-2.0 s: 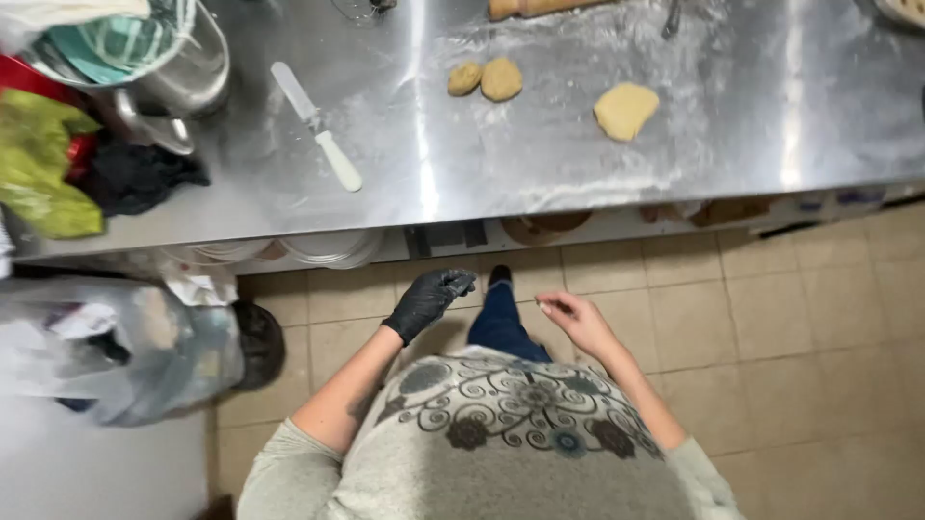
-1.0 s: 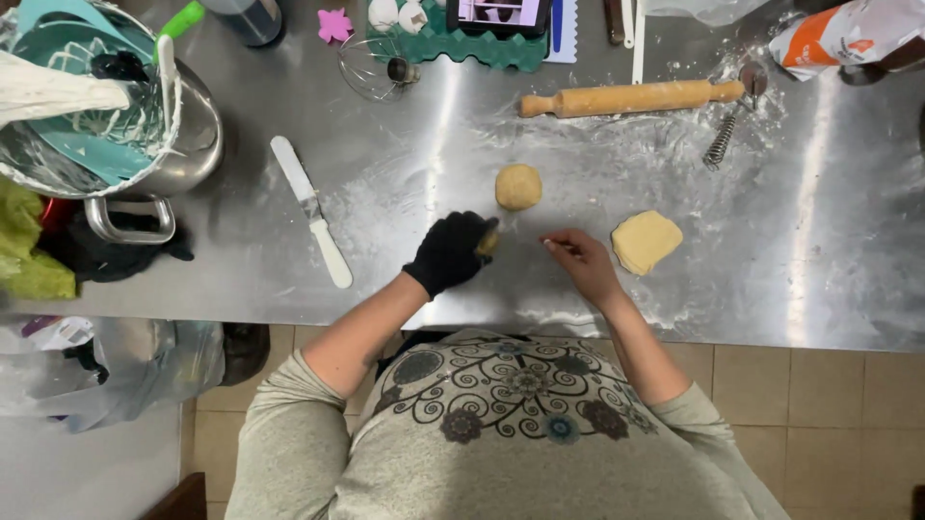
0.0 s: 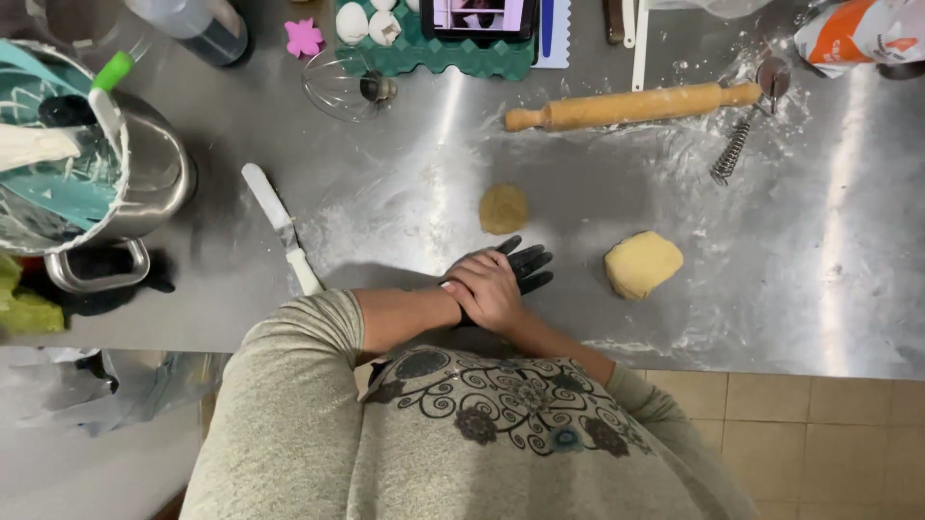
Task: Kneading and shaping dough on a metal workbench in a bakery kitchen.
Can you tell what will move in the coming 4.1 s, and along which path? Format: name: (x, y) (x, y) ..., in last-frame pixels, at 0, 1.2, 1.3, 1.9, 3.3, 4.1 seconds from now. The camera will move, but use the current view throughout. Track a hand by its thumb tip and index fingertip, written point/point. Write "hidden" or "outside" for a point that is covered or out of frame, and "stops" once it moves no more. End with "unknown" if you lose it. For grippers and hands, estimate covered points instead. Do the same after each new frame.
small piece of yellow dough: hidden hidden hidden hidden (480, 300) (509, 302)
left hand: (507, 213)/(517, 208) (476, 246)/(477, 244) (478, 246)/(478, 244) (495, 216)/(490, 212) (546, 269)/(563, 261) (506, 284)/(496, 265)
right hand: (449, 286)/(451, 280) (444, 279)/(451, 272) (447, 275)/(454, 270) (515, 240)/(504, 252) (490, 291)/(485, 294) (619, 262)/(591, 270)

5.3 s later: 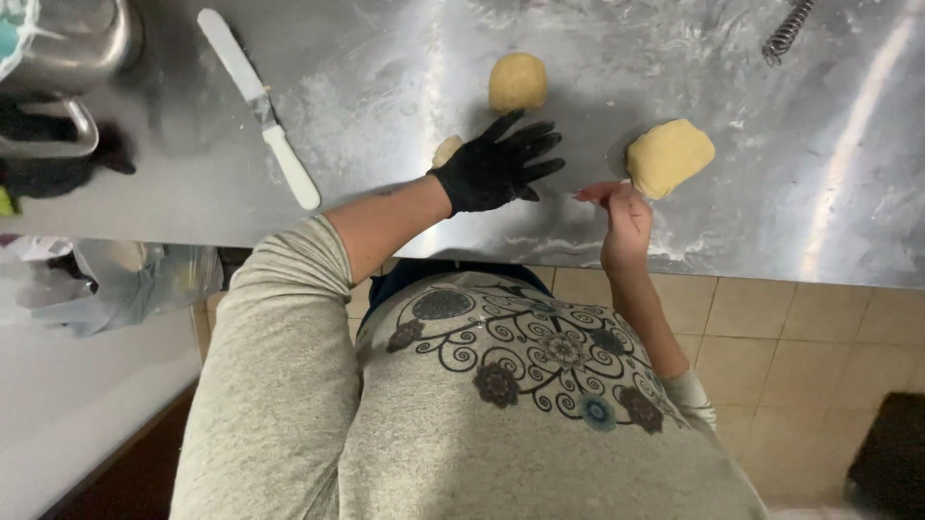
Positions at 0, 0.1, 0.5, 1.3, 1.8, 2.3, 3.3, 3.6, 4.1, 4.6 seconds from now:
small piece of yellow dough: (449, 152) (449, 143) (458, 144) (426, 192) stops
larger ball of yellow dough: (517, 82) (517, 82) (517, 82) (520, 105) (494, 153) (497, 158) (501, 166) (492, 136) (503, 150) (518, 169)
left hand: (531, 196)/(557, 159) (531, 199)/(559, 158) (534, 213)/(569, 165) (523, 124)/(521, 68) (561, 180)/(571, 155) (566, 168)/(580, 133) (574, 131)/(593, 103) (527, 112)/(511, 111) (561, 153)/(558, 129) (573, 204)/(588, 155)
right hand: (623, 183)/(589, 190) (624, 186)/(590, 193) (621, 181)/(585, 188) (627, 190)/(592, 198) (589, 174)/(565, 175) (479, 186)/(482, 174) (599, 68)/(545, 82) (463, 173)/(463, 165) (484, 211)/(487, 194) (526, 156)/(510, 148)

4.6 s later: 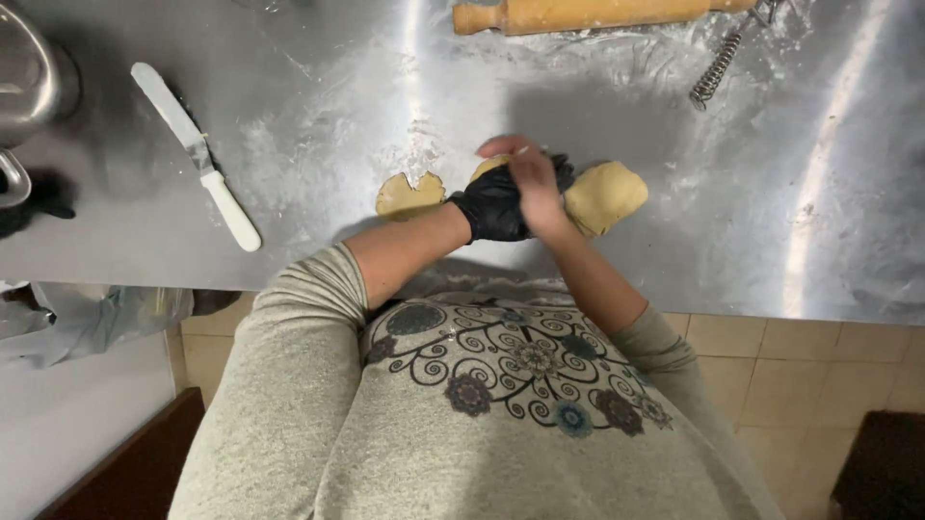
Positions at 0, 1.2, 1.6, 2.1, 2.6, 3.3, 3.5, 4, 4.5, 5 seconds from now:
larger ball of yellow dough: (491, 170) hidden hidden hidden hidden hidden hidden hidden hidden (511, 133)
left hand: (550, 212)/(562, 164) (528, 178)/(522, 146) (522, 208)/(508, 187) (515, 186)/(525, 159) (447, 192)/(439, 184) (512, 166)/(536, 157) (510, 145)/(541, 139) (525, 136)/(564, 138) (550, 187)/(560, 169) (528, 143)/(534, 114)
right hand: (501, 161)/(486, 155) (585, 196)/(552, 203) (567, 187)/(536, 199) (465, 169)/(460, 161) (449, 187)/(443, 177) (445, 211)/(450, 193) (451, 212)/(456, 201) (468, 197)/(474, 189) (546, 162)/(527, 162) (584, 171)/(556, 174)

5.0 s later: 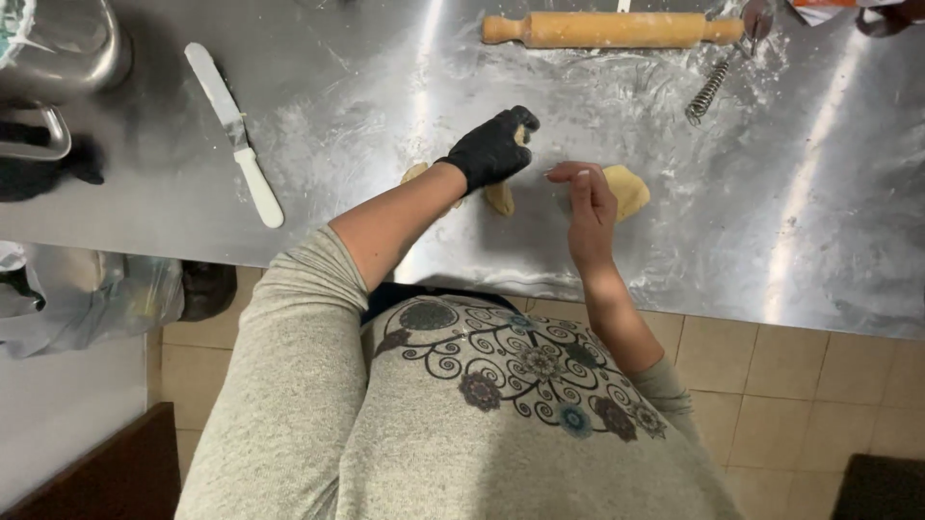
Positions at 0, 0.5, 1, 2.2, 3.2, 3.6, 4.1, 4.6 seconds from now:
larger ball of yellow dough: (519, 136) hidden hidden (522, 175) (515, 164) (501, 172) (498, 167) (492, 161)
left hand: (529, 152)/(535, 126) (545, 149)/(527, 139) (534, 155)/(533, 140) (543, 89)/(547, 104) (517, 183)/(510, 153) (487, 189)/(483, 174) (485, 182)/(479, 170) (487, 174)/(475, 154)
right hand: (585, 172)/(558, 177) (580, 169)/(554, 173) (508, 143)/(498, 138) (537, 91)/(525, 109) (516, 176)/(532, 159) (492, 183)/(514, 160) (487, 178)/(513, 175) (492, 172)/(521, 187)

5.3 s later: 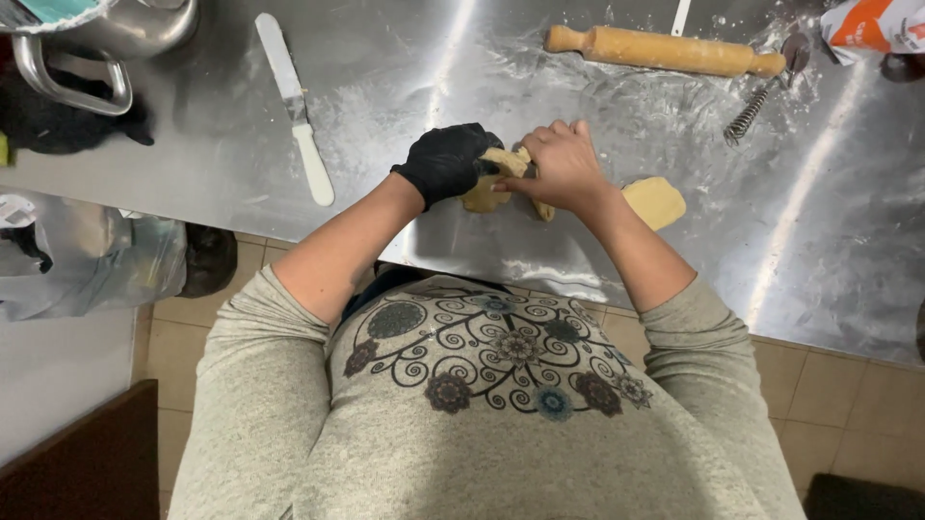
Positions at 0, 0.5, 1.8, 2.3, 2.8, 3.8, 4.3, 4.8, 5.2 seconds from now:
larger ball of yellow dough: (507, 160) (511, 168) (518, 142) (526, 151) (544, 132) (514, 158) (519, 165) (518, 158) (523, 154)
left hand: (490, 172)/(495, 155) (503, 196)/(499, 171) (514, 177)/(496, 153) (520, 192)/(507, 156) (498, 146)/(487, 119) (494, 167)/(527, 155) (510, 186)/(532, 146) (523, 177)/(521, 145) (527, 187)/(512, 170)
right hand: (498, 193)/(528, 160) (497, 174)/(518, 169) (508, 165)/(520, 143) (519, 151)/(523, 168) (542, 126)/(537, 153) (498, 183)/(510, 173) (501, 202)/(511, 186) (505, 185)/(522, 179) (494, 193)/(528, 187)

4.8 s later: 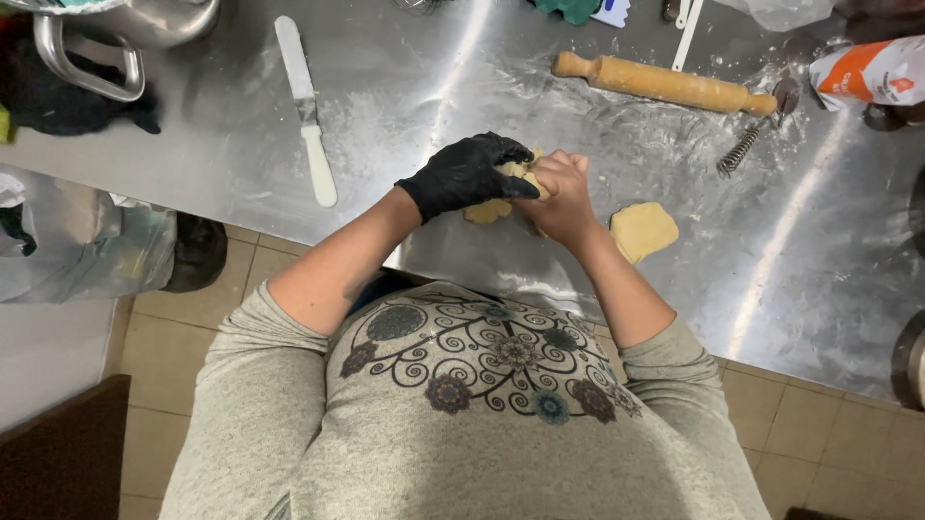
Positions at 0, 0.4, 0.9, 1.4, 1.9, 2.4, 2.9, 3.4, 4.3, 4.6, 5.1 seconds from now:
left hand: (527, 191)/(525, 160) (529, 201)/(514, 183) (513, 194)/(527, 187) (511, 167)/(520, 178) (505, 169)/(497, 150) (514, 177)/(494, 176) (506, 178)/(502, 169) (510, 190)/(509, 162) (515, 156)/(505, 135) (500, 147)/(498, 135) (488, 155)/(503, 131)
right hand: (507, 198)/(524, 192) (497, 205)/(529, 201) (497, 206)/(526, 192) (508, 197)/(540, 194) (519, 192)/(529, 162) (496, 192)/(511, 145) (508, 184)/(523, 172) (511, 189)/(510, 195) (511, 177)/(539, 175) (525, 154)/(530, 150) (552, 155)/(547, 142)

